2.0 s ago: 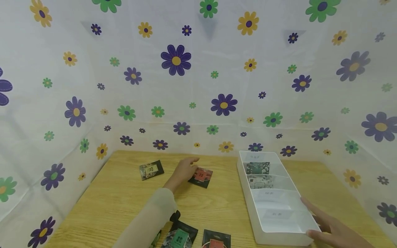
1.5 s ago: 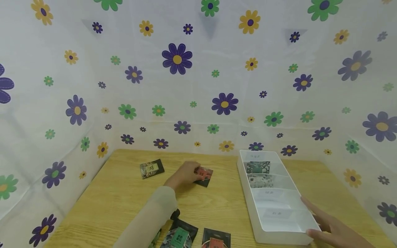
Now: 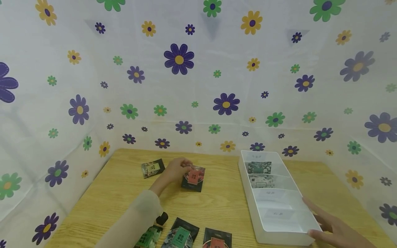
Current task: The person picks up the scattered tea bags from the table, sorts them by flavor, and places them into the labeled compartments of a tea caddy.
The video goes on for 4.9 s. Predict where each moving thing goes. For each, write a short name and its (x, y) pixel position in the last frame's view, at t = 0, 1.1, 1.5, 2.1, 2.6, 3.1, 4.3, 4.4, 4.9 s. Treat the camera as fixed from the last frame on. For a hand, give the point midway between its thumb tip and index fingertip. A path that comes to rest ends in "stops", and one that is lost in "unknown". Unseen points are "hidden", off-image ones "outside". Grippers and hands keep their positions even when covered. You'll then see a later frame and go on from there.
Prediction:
red and black tea bag: (194, 178) (241, 188) (267, 195) (285, 214) (285, 221) (289, 224) (284, 220) stops
left hand: (193, 165) (232, 174) (256, 182) (276, 201) (280, 212) (279, 216) (244, 193) (239, 197) (226, 232)

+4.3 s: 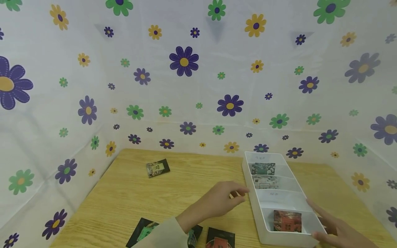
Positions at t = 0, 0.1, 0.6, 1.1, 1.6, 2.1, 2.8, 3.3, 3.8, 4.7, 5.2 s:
red and black tea bag: (221, 240) (221, 240) (221, 240) (228, 239) (219, 237) (215, 229) (219, 228) (216, 221) (230, 204) (278, 201) (287, 214)
left hand: (247, 194) (242, 197) (229, 232) (233, 246) (226, 232) (219, 219) (226, 212) (219, 204) (228, 188) (268, 188) (276, 199)

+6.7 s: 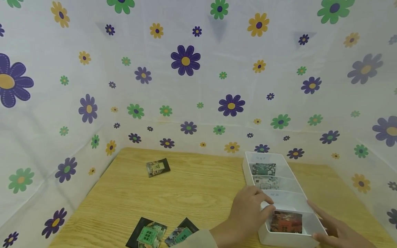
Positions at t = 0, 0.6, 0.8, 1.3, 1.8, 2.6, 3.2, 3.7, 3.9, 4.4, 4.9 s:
yellow and black tea bag: (158, 167) (158, 167) (158, 167) (158, 167) (158, 167) (162, 167) (164, 170) (164, 170) (165, 170) (167, 172) (175, 169)
left hand: (272, 203) (225, 172) (207, 164) (170, 156) (154, 157) (158, 166) (159, 166) (159, 168) (160, 168) (164, 166) (171, 159)

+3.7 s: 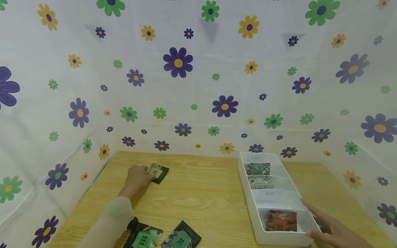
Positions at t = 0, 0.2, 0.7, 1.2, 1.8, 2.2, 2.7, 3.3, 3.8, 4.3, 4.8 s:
yellow and black tea bag: (158, 173) (159, 173) (161, 175) (169, 172) (199, 161) (223, 150) (241, 143) (252, 151) (255, 158) stops
left hand: (154, 171) (155, 171) (158, 169) (166, 162) (193, 152) (215, 142) (230, 140) (241, 146) (247, 152) (247, 154) (235, 148)

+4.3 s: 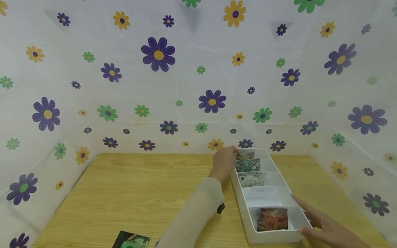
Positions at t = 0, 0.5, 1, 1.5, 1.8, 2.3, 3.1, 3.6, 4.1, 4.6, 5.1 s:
green and black tea bag: outside outside outside outside outside outside outside (167, 234) (165, 231) (166, 226) (165, 226)
left hand: (236, 151) (225, 145) (209, 150) (188, 165) (178, 177) (170, 206) (172, 236) (169, 221) (167, 215) (166, 208) (162, 216)

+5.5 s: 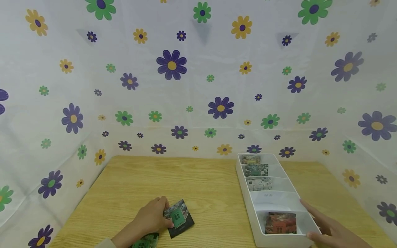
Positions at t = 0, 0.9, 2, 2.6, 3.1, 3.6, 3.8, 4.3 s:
green and black tea bag: (178, 218) (180, 220) (188, 207) (201, 196) (235, 183) (258, 181) (263, 184) (272, 200)
left hand: (174, 215) (174, 210) (182, 194) (193, 183) (224, 171) (246, 171) (253, 175) (266, 188)

